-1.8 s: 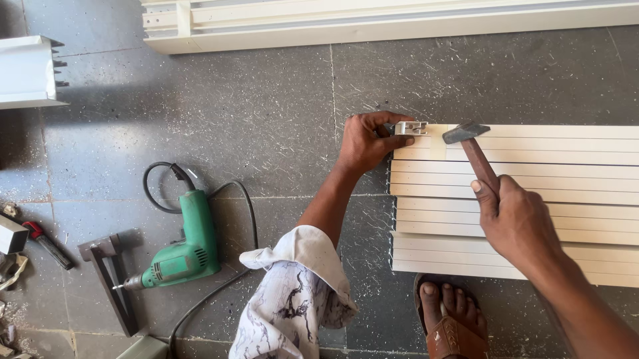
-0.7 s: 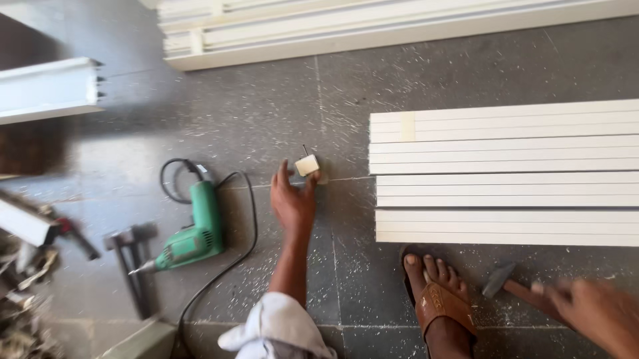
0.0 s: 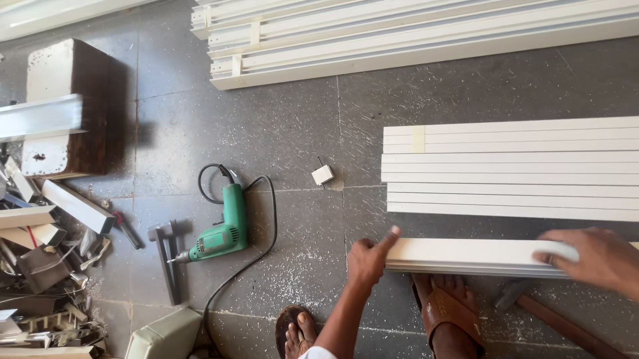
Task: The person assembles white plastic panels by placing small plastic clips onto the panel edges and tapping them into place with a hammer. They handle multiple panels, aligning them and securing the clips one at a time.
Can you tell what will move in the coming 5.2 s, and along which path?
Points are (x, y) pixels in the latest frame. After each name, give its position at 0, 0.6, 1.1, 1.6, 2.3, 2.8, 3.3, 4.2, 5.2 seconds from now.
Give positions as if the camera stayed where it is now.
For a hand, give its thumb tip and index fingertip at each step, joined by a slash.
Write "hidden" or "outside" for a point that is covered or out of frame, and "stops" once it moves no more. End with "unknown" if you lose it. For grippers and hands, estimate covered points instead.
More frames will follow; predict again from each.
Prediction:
small white clip block: (321, 175) (321, 175) (321, 175) (321, 175) (321, 175) (321, 175) (321, 175) (318, 179) (387, 255)
white panel bundle with tape: (513, 136) (513, 136) (513, 136) (513, 136) (513, 136) (513, 136) (512, 135) (494, 150) (494, 150)
white panel bundle: (513, 167) (513, 167) (513, 167) (513, 167) (510, 173) (513, 180) (503, 181) stops
white panel bundle: (513, 200) (510, 200) (506, 204) (509, 210) (508, 217) stops
left hand: (398, 230)/(383, 257) (397, 213)/(379, 196) (403, 223)/(383, 194) (403, 196)/(375, 202) (396, 188)/(379, 168) (388, 160)/(375, 186) (389, 152)/(387, 123) (317, 184)/(307, 180) (378, 260)/(387, 247)
right hand: (539, 263)/(543, 251) (541, 238)/(548, 196) (527, 236)/(536, 192) (552, 201)/(563, 199) (535, 200)/(548, 163) (544, 160)/(560, 164) (534, 168)/(559, 140) (501, 273)/(507, 192) (490, 311)/(523, 273)

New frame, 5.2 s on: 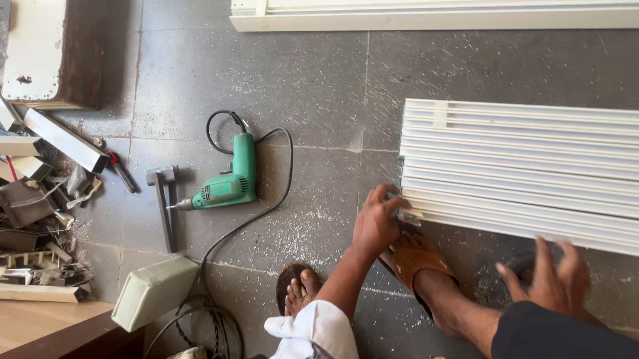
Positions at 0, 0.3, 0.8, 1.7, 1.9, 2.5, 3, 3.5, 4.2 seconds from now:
hammer with wooden handle: (529, 271) (538, 286) (530, 292) (487, 252) (472, 246) (463, 243) (470, 238) stops
left hand: (398, 218)/(409, 205) (412, 225)/(410, 209) (407, 226)/(412, 210) (407, 223)/(412, 208) (407, 223)/(413, 208) (406, 225)/(410, 209) (410, 213)/(414, 192) stops
right hand: (500, 272)/(538, 238) (510, 297)/(544, 268) (506, 292)/(527, 262) (485, 272)/(488, 234) (475, 274)/(468, 229) (470, 266)/(457, 225) (467, 259)/(471, 226) stops

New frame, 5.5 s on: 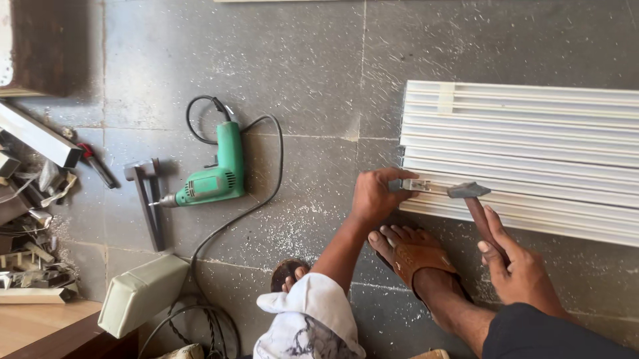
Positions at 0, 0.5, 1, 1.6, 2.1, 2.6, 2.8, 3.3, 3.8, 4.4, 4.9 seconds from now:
hammer with wooden handle: (481, 219) (480, 222) (477, 221) (463, 225) (480, 210) (480, 210) (482, 211) (482, 210) (457, 209) (484, 204) (479, 209)
small white clip block: (415, 184) (415, 186) (414, 185) (409, 187) (414, 175) (415, 175) (415, 176) (415, 174) (412, 178) (416, 165) (417, 162)
left hand: (416, 194)/(414, 175) (413, 193)/(414, 175) (412, 192)/(414, 175) (408, 196)/(409, 179) (415, 186)/(415, 165) (415, 183)/(416, 164) (412, 184)/(416, 163) (412, 183)/(415, 162) (410, 182)/(414, 161) (414, 176)/(413, 156) (413, 173)/(414, 153)
right hand: (478, 244)/(488, 206) (474, 243)/(487, 206) (481, 257)/(489, 209) (473, 249)/(453, 208) (482, 244)/(486, 202) (479, 244)/(489, 204) (481, 245)/(490, 205) (483, 242)/(490, 201) (474, 242)/(464, 201) (480, 237)/(492, 197) (477, 240)/(487, 202)

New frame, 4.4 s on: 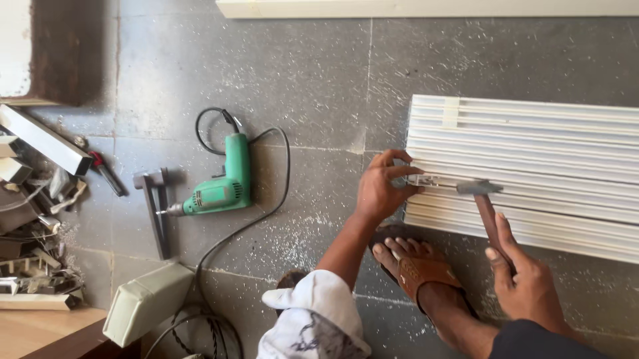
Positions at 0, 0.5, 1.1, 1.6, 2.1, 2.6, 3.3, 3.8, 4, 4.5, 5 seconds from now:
hammer with wooden handle: (489, 219) (484, 224) (481, 222) (473, 211) (483, 212) (486, 212) (479, 207) (465, 190) (450, 195) (483, 202) (479, 201)
small white clip block: (421, 179) (422, 176) (421, 174) (421, 175) (422, 166) (422, 166) (421, 164) (420, 165) (417, 172) (420, 151) (418, 154)
left hand: (419, 189)/(419, 170) (418, 187)/(419, 167) (419, 185)/(419, 165) (417, 182)/(418, 164) (417, 176)/(420, 156) (419, 178)/(420, 157) (419, 177)/(418, 156) (418, 175)/(413, 152) (416, 179)/(416, 158) (417, 164)/(416, 143) (412, 162)/(415, 145)
right hand: (486, 253)/(497, 213) (482, 255)/(492, 217) (479, 255)/(489, 216) (474, 234)/(473, 195) (480, 240)/(492, 204) (479, 239)/(492, 202) (476, 237)/(489, 199) (467, 222)/(472, 180) (461, 226)/(463, 184) (479, 233)/(491, 194) (473, 230)/(486, 195)

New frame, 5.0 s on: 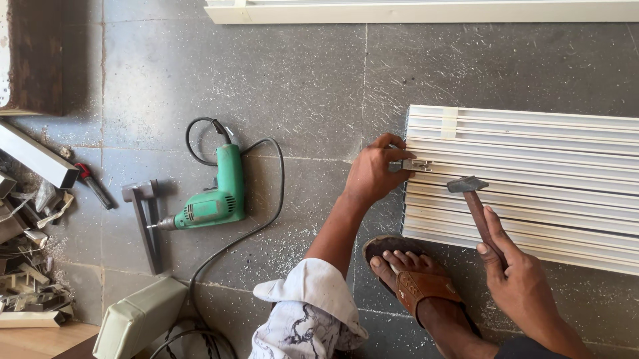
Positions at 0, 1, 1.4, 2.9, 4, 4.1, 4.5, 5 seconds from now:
hammer with wooden handle: (479, 215) (478, 203) (463, 204) (481, 209) (488, 190) (488, 185) (489, 204) (483, 207)
small white clip block: (416, 166) (416, 165) (414, 164) (416, 153) (419, 154) (419, 142) stops
left hand: (410, 174)/(413, 156) (409, 174)/(412, 156) (409, 175)/(411, 156) (412, 163)/(414, 146) (413, 161)/(412, 143) (414, 155)/(412, 138) stops
right hand: (474, 245)/(486, 209) (475, 235)/(488, 195) (455, 225)/(455, 189) (475, 240)/(490, 202) (482, 219)/(496, 179) (488, 224)/(503, 182) (487, 235)/(500, 199) (479, 238)/(493, 203)

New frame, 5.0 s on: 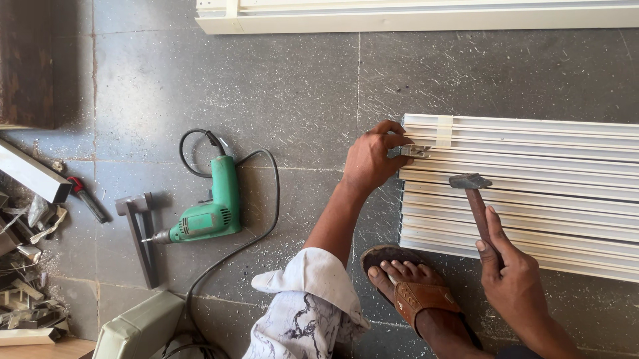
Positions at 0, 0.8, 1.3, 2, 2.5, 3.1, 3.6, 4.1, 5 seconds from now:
hammer with wooden handle: (480, 213) (481, 188) (453, 172) (485, 195) (484, 195) (481, 187) (468, 164) (488, 177) (486, 183)
small white clip block: (414, 151) (415, 149) (412, 150) (421, 138) (420, 137) (419, 138) (419, 137) (420, 134) (421, 126)
left hand: (409, 162)/(410, 143) (409, 160)/(408, 142) (411, 158)/(409, 139) (413, 149)/(411, 130) (411, 149)/(411, 129) (411, 148)/(411, 129) (412, 146)/(411, 128) (416, 143)/(417, 124) (413, 138)/(414, 116)
right hand: (478, 245)/(490, 209) (478, 218)/(497, 178) (467, 205)/(474, 160) (483, 225)/(495, 188) (479, 223)/(492, 189) (477, 217)/(494, 177) (468, 189)/(480, 151) (485, 208)/(500, 170) (482, 211)/(498, 174)

